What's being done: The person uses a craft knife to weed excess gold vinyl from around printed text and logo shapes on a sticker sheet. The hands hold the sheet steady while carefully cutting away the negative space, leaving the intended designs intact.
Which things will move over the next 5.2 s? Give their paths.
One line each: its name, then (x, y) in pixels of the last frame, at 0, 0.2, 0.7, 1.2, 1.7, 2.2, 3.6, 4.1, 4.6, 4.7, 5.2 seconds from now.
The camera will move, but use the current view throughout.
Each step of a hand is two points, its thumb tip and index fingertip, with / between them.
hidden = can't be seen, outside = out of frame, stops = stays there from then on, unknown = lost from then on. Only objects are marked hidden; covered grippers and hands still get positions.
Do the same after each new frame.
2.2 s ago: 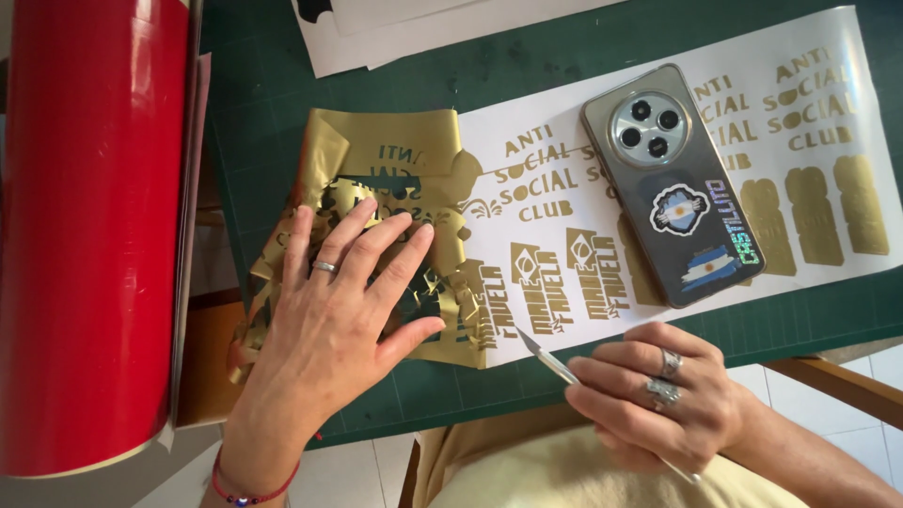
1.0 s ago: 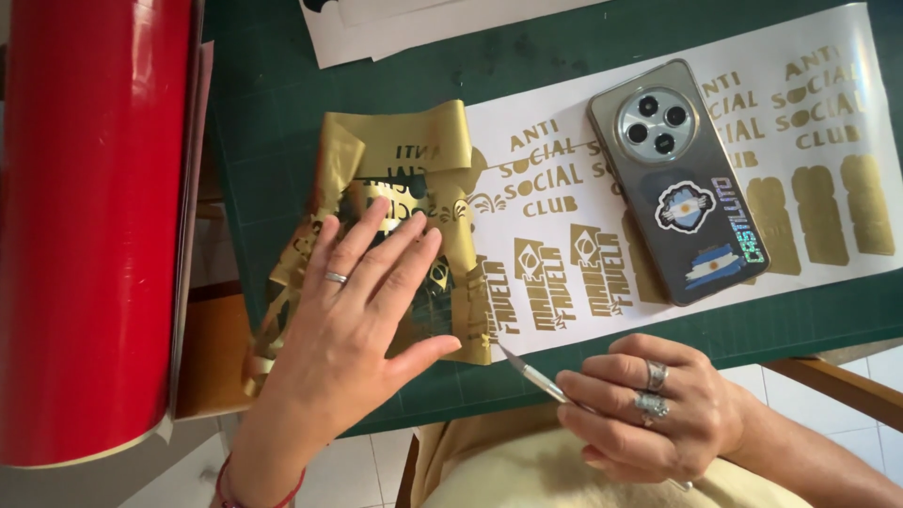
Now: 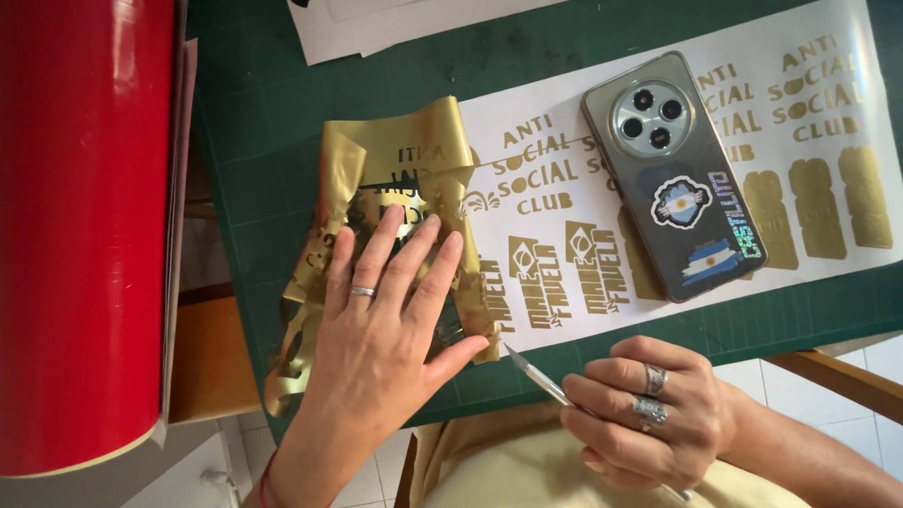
left hand: (486, 341)/(457, 239) (488, 344)/(457, 239) (485, 342)/(456, 240) (482, 339)/(459, 240) (491, 340)/(460, 237) (498, 341)/(461, 237) (497, 340)/(462, 237) (487, 341)/(453, 238) (478, 341)/(445, 236) stops

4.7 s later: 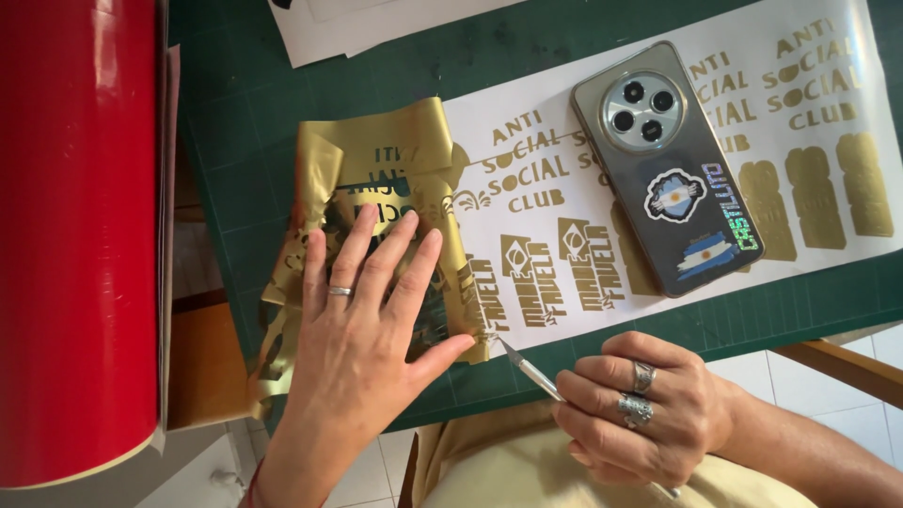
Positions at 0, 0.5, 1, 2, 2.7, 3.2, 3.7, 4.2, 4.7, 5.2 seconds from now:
right hand: (577, 441)/(569, 410) (577, 441)/(569, 410) (578, 442)/(569, 411) (584, 453)/(571, 413) (582, 453)/(567, 415) (561, 457)/(551, 416) (569, 462)/(553, 417) (572, 457)/(559, 417) (571, 456)/(559, 418) (568, 450)/(559, 413)

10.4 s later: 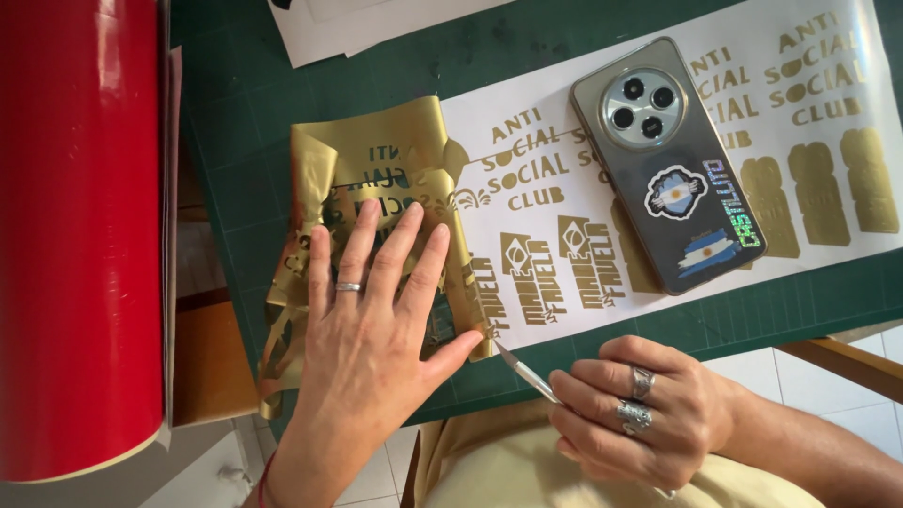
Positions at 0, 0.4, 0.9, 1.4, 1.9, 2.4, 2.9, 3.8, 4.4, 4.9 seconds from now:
left hand: (481, 334)/(443, 229) (481, 335)/(443, 230) (480, 335)/(442, 229) (474, 339)/(440, 231) (469, 342)/(437, 234) (465, 344)/(435, 234) (484, 349)/(433, 234) (477, 335)/(434, 236) (469, 347)/(432, 237) (463, 347)/(432, 237)
right hand: (556, 442)/(562, 409) (553, 441)/(558, 406) (576, 418)/(563, 398) (580, 415)/(564, 400) (582, 403)/(567, 390) (578, 406)/(565, 390) (575, 414)/(565, 394) (574, 418)/(564, 398) (587, 420)/(574, 402) (583, 421)/(571, 400)

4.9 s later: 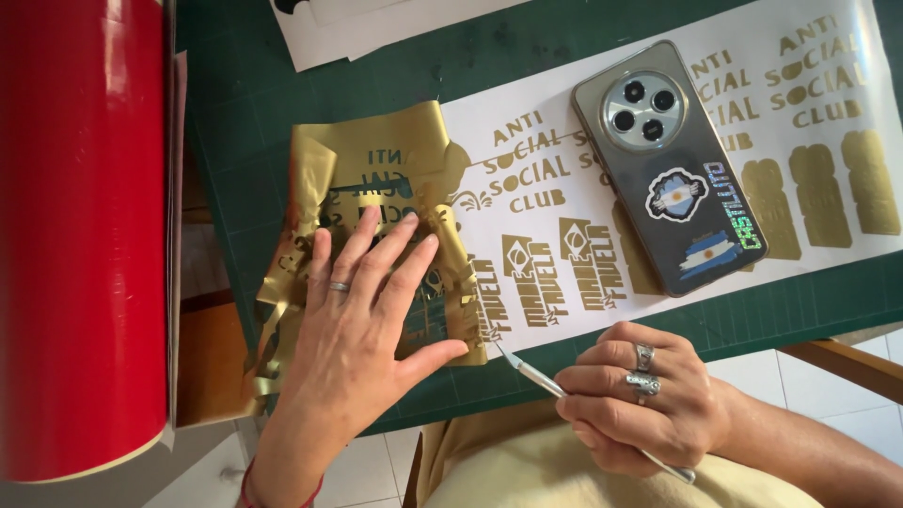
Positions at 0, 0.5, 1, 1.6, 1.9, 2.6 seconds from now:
silver craft knife: (549, 385) (553, 383) (552, 383) (551, 379) (549, 378) (555, 313)
excess gold vinyl film: (372, 237) (368, 239) (359, 241) (350, 242) (348, 244) (336, 245)
left hand: (463, 349)/(432, 239) (448, 347)/(421, 240) (429, 341)/(398, 241) (412, 340)/(388, 241) (410, 339)/(385, 242) (384, 329)/(379, 249)
right hand: (582, 423)/(569, 402) (584, 424)/(569, 399) (585, 429)/(566, 402) (585, 426)/(566, 397) (585, 425)/(566, 397) (576, 385)/(559, 331)

